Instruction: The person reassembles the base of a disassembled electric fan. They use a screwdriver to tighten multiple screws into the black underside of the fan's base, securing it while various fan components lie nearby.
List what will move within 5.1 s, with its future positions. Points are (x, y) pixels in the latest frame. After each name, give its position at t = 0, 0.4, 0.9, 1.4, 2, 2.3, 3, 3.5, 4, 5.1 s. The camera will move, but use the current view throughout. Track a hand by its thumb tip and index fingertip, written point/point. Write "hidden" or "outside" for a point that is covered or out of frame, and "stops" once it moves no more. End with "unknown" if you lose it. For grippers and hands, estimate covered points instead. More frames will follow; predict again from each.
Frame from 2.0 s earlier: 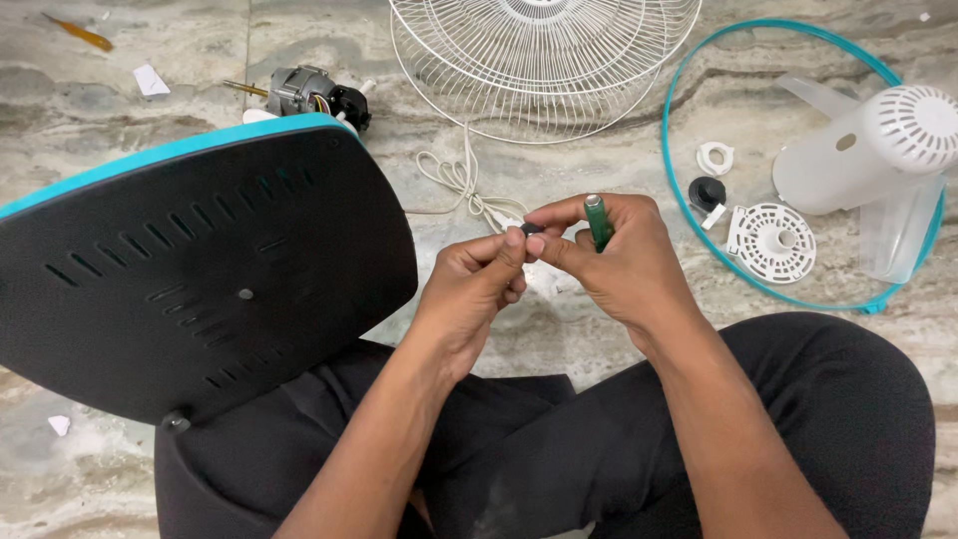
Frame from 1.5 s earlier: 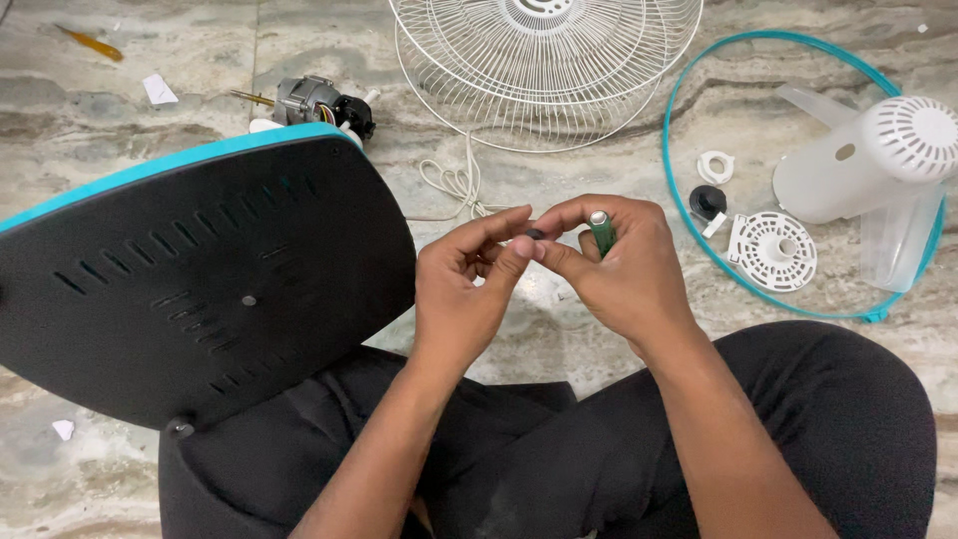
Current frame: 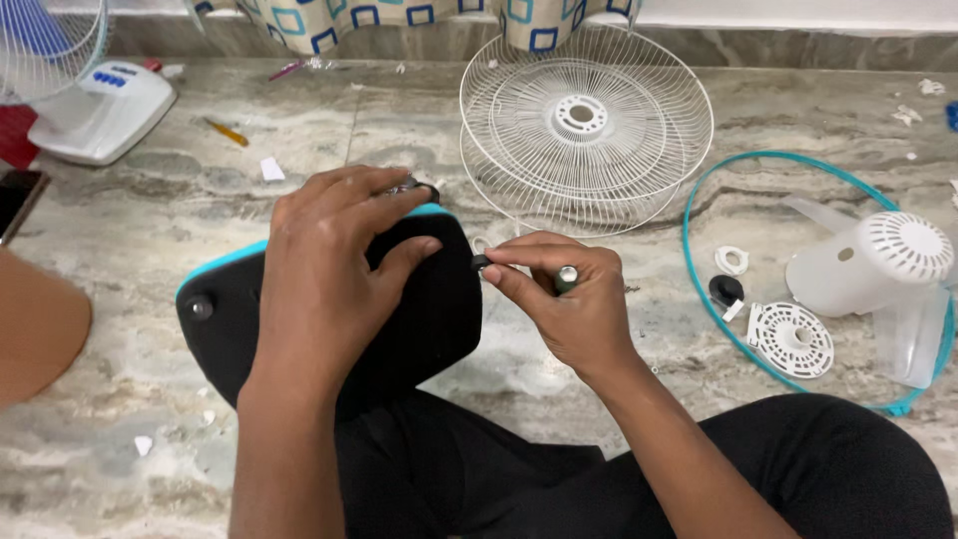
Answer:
green-handled screwdriver: (564, 281) (521, 255) (526, 256) (534, 244) (532, 245) (536, 241) (512, 266) (507, 271) (503, 274) (495, 268)
black rubber foot with screw: (481, 264) (449, 239) (452, 243) (455, 237) (453, 237) (452, 232) (443, 225) stops
left hand: (424, 246)/(415, 199) (428, 241)/(426, 213) (432, 242)/(425, 215) (437, 238)/(428, 218) (445, 234)/(428, 215) (445, 233)/(428, 218) (435, 227)/(420, 209) (436, 226)/(422, 207) (438, 227)/(424, 210) (440, 234)/(435, 215)
right hand: (488, 274)/(487, 257) (461, 253)/(454, 236) (461, 252)/(457, 238) (462, 247)/(469, 220) (458, 244)/(465, 233) (470, 231)/(479, 223) (508, 280)/(516, 257) (505, 286)/(513, 259) (504, 290)/(508, 265) (500, 283)/(502, 259)

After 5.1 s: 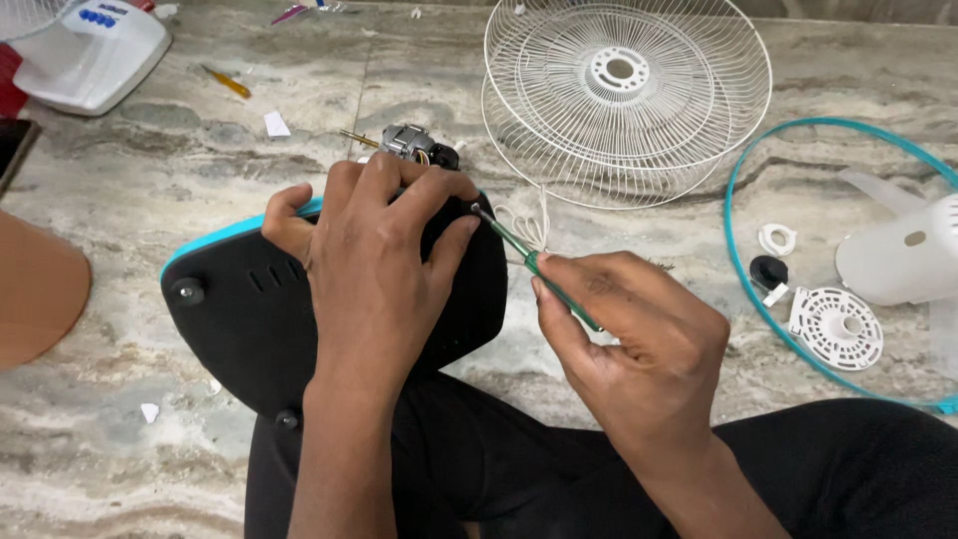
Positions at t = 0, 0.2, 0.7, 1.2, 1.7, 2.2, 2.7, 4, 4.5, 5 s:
right hand: (542, 285)/(547, 257) (546, 285)/(551, 256) (546, 282)/(547, 255) (532, 274)/(550, 246) (531, 270)/(549, 244) (529, 283)/(538, 243) (520, 274)/(547, 279) (503, 272)/(526, 257) (516, 280)/(532, 250) (516, 285)/(533, 265)

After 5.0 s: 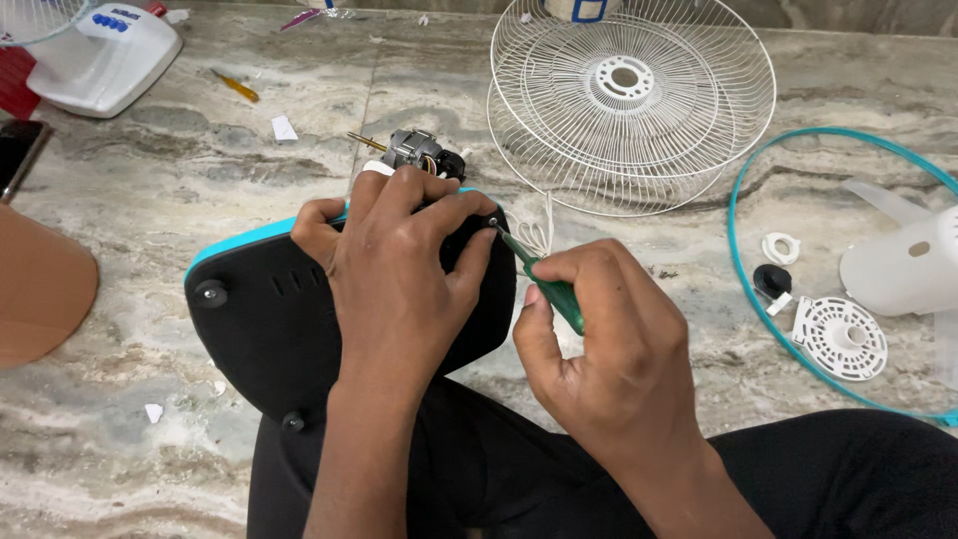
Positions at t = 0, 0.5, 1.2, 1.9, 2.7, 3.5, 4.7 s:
left hand: (487, 234)/(480, 211) (486, 230)/(479, 208) (479, 245)/(468, 189) (475, 233)/(457, 199) (480, 229)/(467, 206) stops
right hand: (533, 292)/(549, 273) (532, 275)/(559, 262) (534, 294)/(546, 263) (522, 286)/(549, 258) (532, 277)/(570, 300) (528, 286)/(543, 257) (534, 269)/(556, 295)

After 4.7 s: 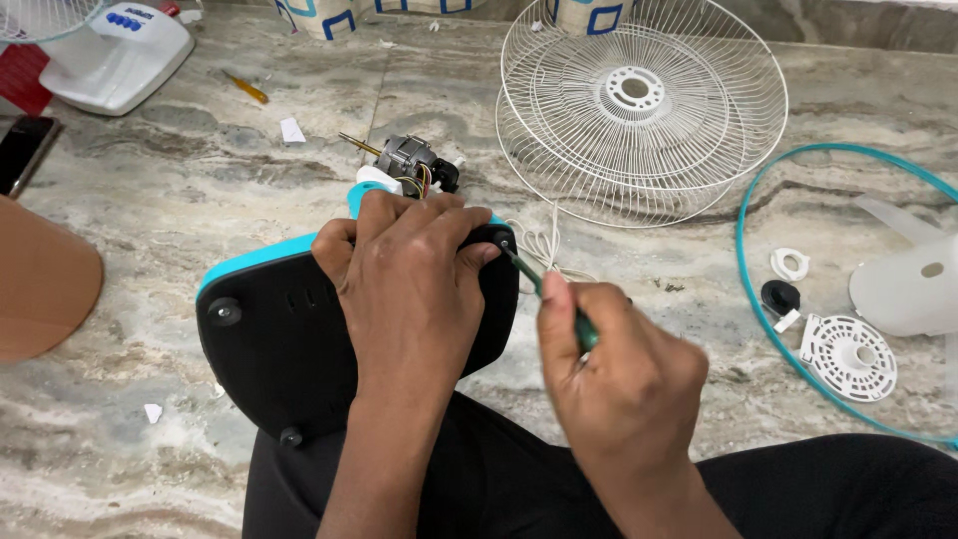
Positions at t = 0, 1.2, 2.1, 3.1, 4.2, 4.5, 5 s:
green-handled screwdriver: (549, 293) (548, 276) (546, 282) (536, 281) (527, 280) (526, 282) (528, 288)
black rubber foot with screw: (503, 241) (489, 230) (494, 234) (477, 225) (478, 224) (479, 230) (483, 235)
left hand: (487, 245)/(482, 212) (472, 237)/(463, 206) (485, 253)/(469, 213) (463, 244)/(451, 209) (465, 243)/(453, 204) (470, 239)/(456, 201) (470, 251)/(458, 216)
right hand: (544, 282)/(565, 308) (537, 290)/(553, 275) (530, 284)/(552, 280) (524, 290)/(560, 258) (513, 295)/(538, 278) (506, 292)/(536, 288) (509, 295)/(530, 272)

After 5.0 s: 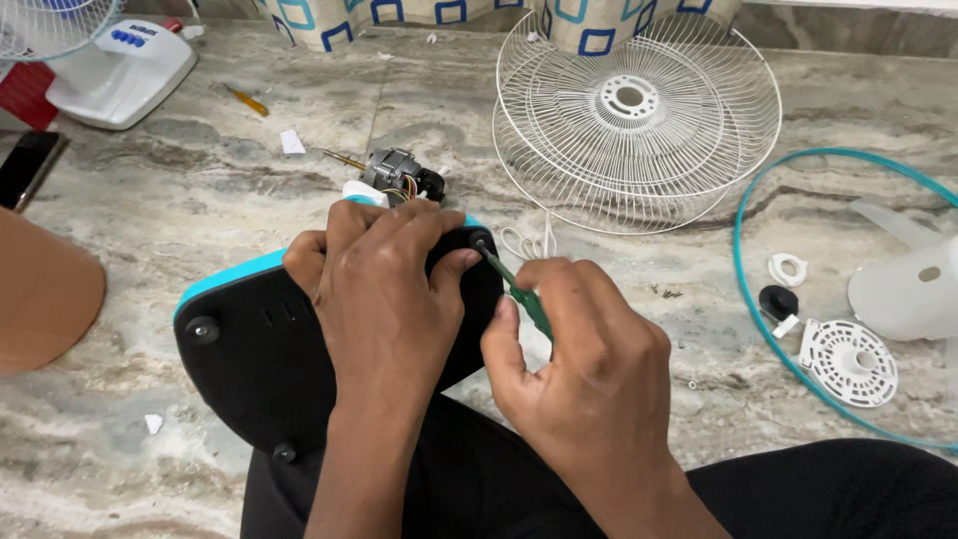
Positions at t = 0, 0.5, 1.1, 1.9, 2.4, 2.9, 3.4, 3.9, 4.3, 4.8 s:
green-handled screwdriver: (522, 295) (529, 291) (521, 289) (529, 290) (535, 286) (531, 288) (527, 270) (527, 268) (525, 269) (516, 286)
left hand: (467, 257)/(454, 222) (469, 250)/(454, 214) (468, 255)/(456, 219) (466, 244)/(460, 217) (466, 248)/(457, 220) (463, 245)/(448, 216) (454, 236)/(424, 206) (450, 234)/(421, 204) (451, 235)/(425, 205) (460, 237)/(425, 206)
right hand: (504, 302)/(524, 278) (520, 303)/(533, 285) (536, 311)/(520, 280) (505, 290)/(529, 277) (514, 272)/(542, 294) (526, 298)/(528, 276) (526, 295)/(521, 256) (522, 286)/(526, 249) (519, 283)/(522, 253) (508, 296)/(514, 267)

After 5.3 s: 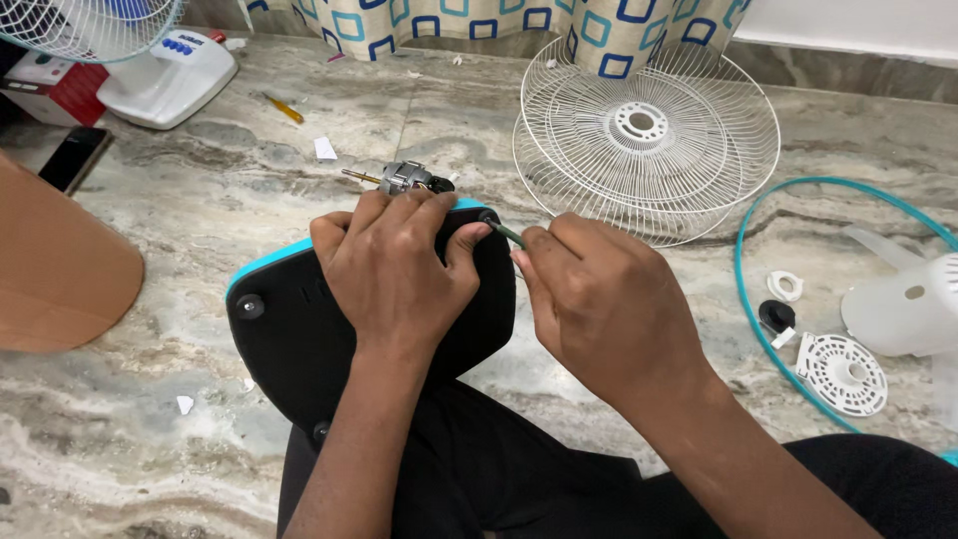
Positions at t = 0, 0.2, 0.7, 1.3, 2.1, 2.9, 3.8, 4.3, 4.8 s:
black and turquoise fan base: (374, 311) (372, 309) (372, 310) (370, 315) (371, 312) (371, 313) (362, 295) (504, 331) (607, 381)
green-handled screwdriver: (536, 249) (527, 243) (539, 260) (536, 252) (531, 261) (535, 251) (519, 262) (691, 330) (760, 385)
black rubber foot with screw: (488, 219) (486, 217) (487, 218) (489, 223) (485, 219) (482, 218) (454, 182) (637, 234) (712, 309)
left hand: (478, 220)/(447, 204) (474, 222)/(448, 203) (477, 221)/(447, 203) (476, 222)/(448, 207) (475, 219)/(446, 201) (474, 222)/(440, 202) (314, 288)/(213, 241) (460, 327)/(384, 284) (608, 388)/(615, 302)
right hand: (519, 264)/(529, 244) (509, 238)/(532, 256) (536, 271)/(544, 254) (520, 242)/(536, 263) (516, 268)/(523, 244) (512, 253)/(525, 246) (466, 287)/(485, 238) (618, 344)/(642, 289) (682, 396)/(728, 342)

